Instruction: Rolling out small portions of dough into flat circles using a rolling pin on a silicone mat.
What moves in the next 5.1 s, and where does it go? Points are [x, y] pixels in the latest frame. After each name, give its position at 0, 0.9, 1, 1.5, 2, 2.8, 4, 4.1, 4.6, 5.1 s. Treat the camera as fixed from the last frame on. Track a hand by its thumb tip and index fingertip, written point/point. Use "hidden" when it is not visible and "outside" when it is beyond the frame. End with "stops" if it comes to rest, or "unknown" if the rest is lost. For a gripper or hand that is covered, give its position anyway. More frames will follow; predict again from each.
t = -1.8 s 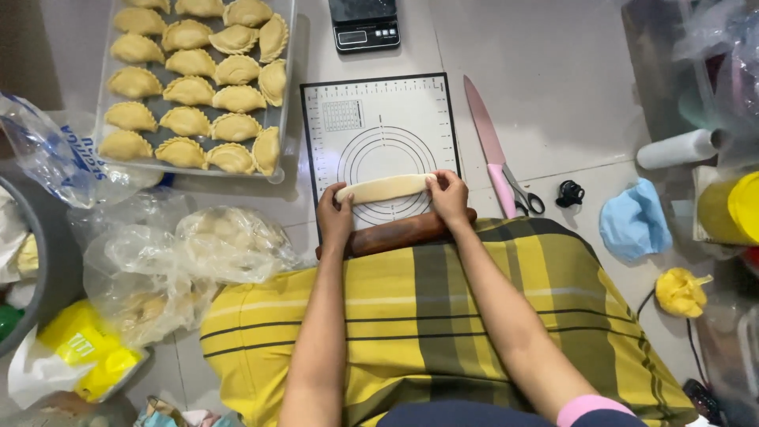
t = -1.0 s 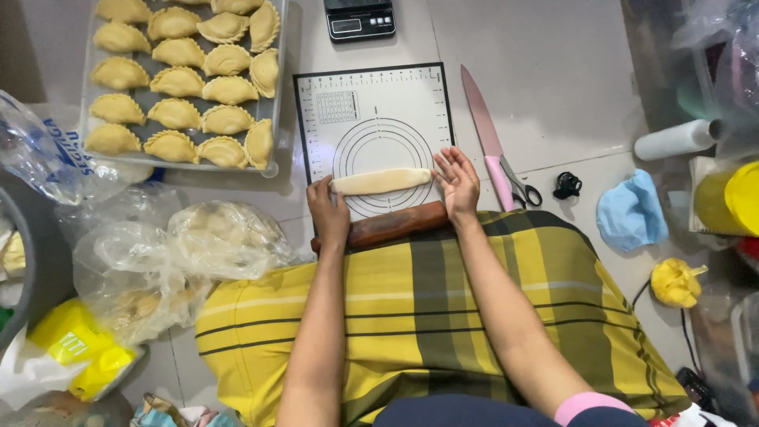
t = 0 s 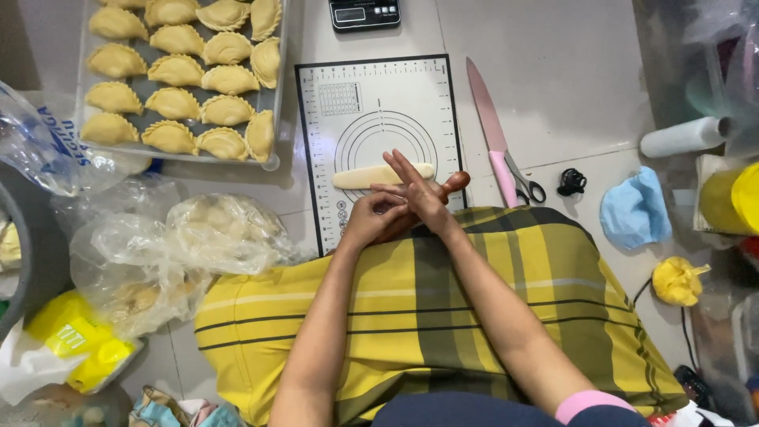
brown wooden rolling pin: [407, 215] [379, 200] [372, 190] [370, 178] [365, 174] [360, 169] [395, 174] [394, 169] [401, 180] [402, 156]
left hand: [408, 209]/[406, 202] [308, 181]/[305, 174] [315, 172]/[308, 162] [312, 149]/[285, 133] [307, 142]/[282, 129] [307, 127]/[286, 113] [351, 157]/[335, 119] [353, 150]/[340, 112] [367, 165]/[355, 138] [365, 120]/[346, 99]
right hand: [410, 188]/[392, 150] [386, 217]/[372, 185] [373, 203]/[361, 174] [347, 152]/[361, 136] [341, 146]/[360, 130] [335, 134]/[360, 117] [394, 168]/[411, 141] [397, 151]/[413, 127] [414, 170]/[428, 146] [411, 116]/[425, 99]

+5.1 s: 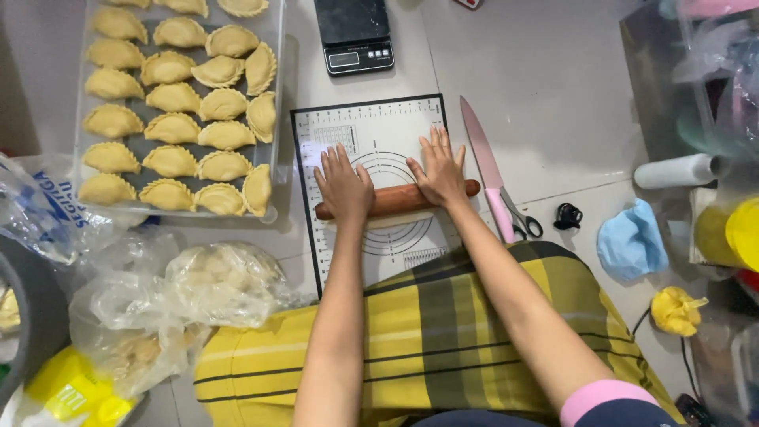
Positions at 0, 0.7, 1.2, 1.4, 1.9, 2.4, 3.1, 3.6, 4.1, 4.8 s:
brown wooden rolling pin: [397, 199] [396, 229] [383, 218] [379, 204] [384, 224] [381, 208] [382, 226] [370, 234] [359, 206] [359, 224]
left hand: [360, 167]/[341, 147] [372, 246]/[371, 221] [368, 196]/[338, 177] [354, 164]/[329, 153] [350, 208]/[342, 191] [349, 183]/[332, 162] [349, 213]/[343, 193] [353, 236]/[333, 221] [308, 165]/[283, 153] [313, 209]/[282, 191]
right hand: [405, 161]/[419, 141] [418, 239]/[416, 212] [375, 207]/[399, 179] [371, 178]/[398, 157] [380, 217]/[395, 189] [373, 187]/[391, 166] [374, 222]/[388, 190] [382, 244]/[373, 218] [337, 182]/[359, 157] [339, 230]/[353, 196]

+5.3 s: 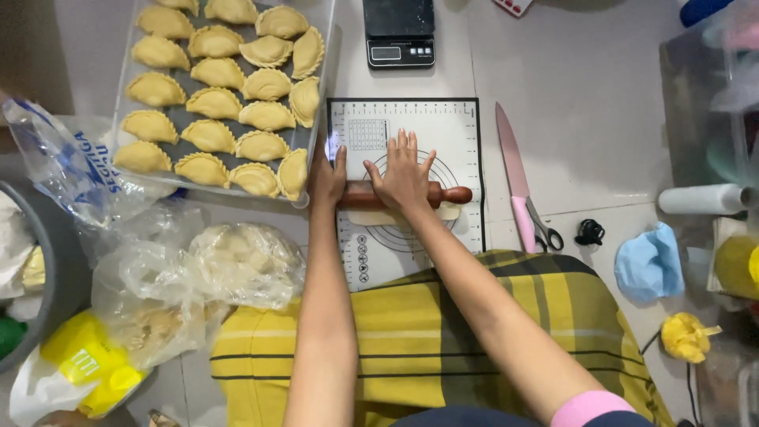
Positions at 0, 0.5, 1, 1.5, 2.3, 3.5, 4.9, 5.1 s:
brown wooden rolling pin: [388, 196] [388, 226] [420, 216] [421, 192] [421, 214] [425, 201] [408, 221] [406, 215]
left hand: [348, 144]/[326, 132] [349, 206]/[322, 186] [393, 210]/[387, 183] [395, 169]/[384, 140] [396, 207]/[389, 181] [407, 185]/[395, 163] [396, 239]/[376, 208] [389, 204]/[369, 179]
right hand: [363, 162]/[390, 141] [383, 242]/[380, 207] [425, 223]/[448, 192] [424, 173]/[445, 152] [438, 205]/[451, 181] [447, 177]/[455, 160] [411, 235]/[436, 198] [399, 216]/[429, 182]

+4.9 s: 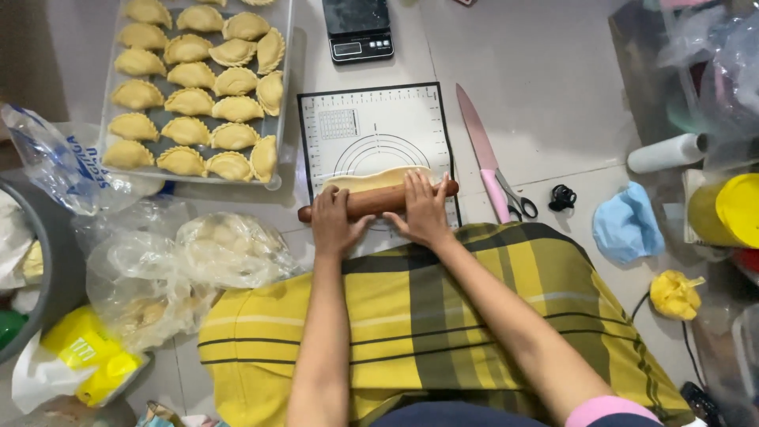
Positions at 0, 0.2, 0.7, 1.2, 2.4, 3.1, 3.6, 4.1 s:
brown wooden rolling pin: [378, 202] [375, 195] [368, 172] [373, 200] [371, 203] [353, 185] [352, 194] [386, 205]
left hand: [370, 221]/[347, 192] [356, 184]/[336, 164] [342, 133]/[314, 116] [348, 193]/[334, 171] [346, 200]/[336, 177] [302, 163]/[292, 148] [305, 169]/[293, 153] [354, 202]/[343, 180]
right hand: [382, 214]/[402, 177] [368, 197]/[395, 163] [361, 145]/[383, 127] [371, 202]/[387, 169] [370, 212]/[379, 176] [336, 165]/[356, 138] [335, 181]/[350, 152] [403, 213]/[391, 192]

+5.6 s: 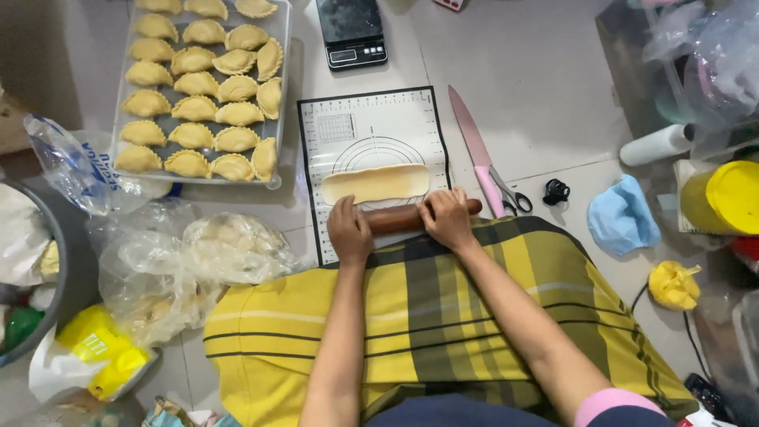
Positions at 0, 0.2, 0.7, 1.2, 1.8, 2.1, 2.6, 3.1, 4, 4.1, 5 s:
pale piece of dough: [376, 184] [376, 184] [373, 182] [375, 181] [379, 178] [383, 178] [389, 176] [392, 177] [402, 177] [405, 178] [420, 173]
brown wooden rolling pin: [402, 217] [407, 235] stops
left hand: [360, 213]/[356, 199] [339, 208]/[320, 195] [348, 204]/[324, 190] [366, 185]/[330, 186] [373, 183]/[330, 186] [389, 186]/[342, 183] [403, 183]/[354, 175] [369, 189]/[343, 169] [374, 186]/[362, 164] [380, 186]/[371, 166] [414, 187]/[384, 162]
right hand: [414, 207]/[424, 206] [406, 218]/[415, 222] stops

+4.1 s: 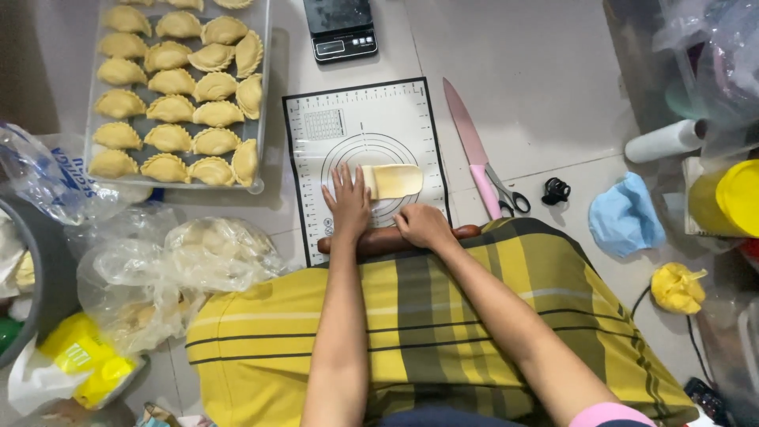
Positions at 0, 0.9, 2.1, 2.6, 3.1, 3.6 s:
pale piece of dough: [391, 181] [404, 177] [398, 180] [376, 241] [365, 246] [345, 256]
brown wooden rolling pin: [398, 238] [398, 238] [398, 238] [398, 238] [392, 209] [393, 178]
left hand: [369, 187]/[359, 165] [405, 187]/[374, 161] [412, 174]/[405, 173] [402, 250]/[378, 225] [392, 255]/[368, 238] [359, 239]/[349, 242]
right hand: [395, 216]/[405, 226] [400, 219]/[405, 222] [398, 219]/[406, 225] [385, 242]/[385, 237] [409, 218]/[401, 212] [400, 212]/[418, 193]

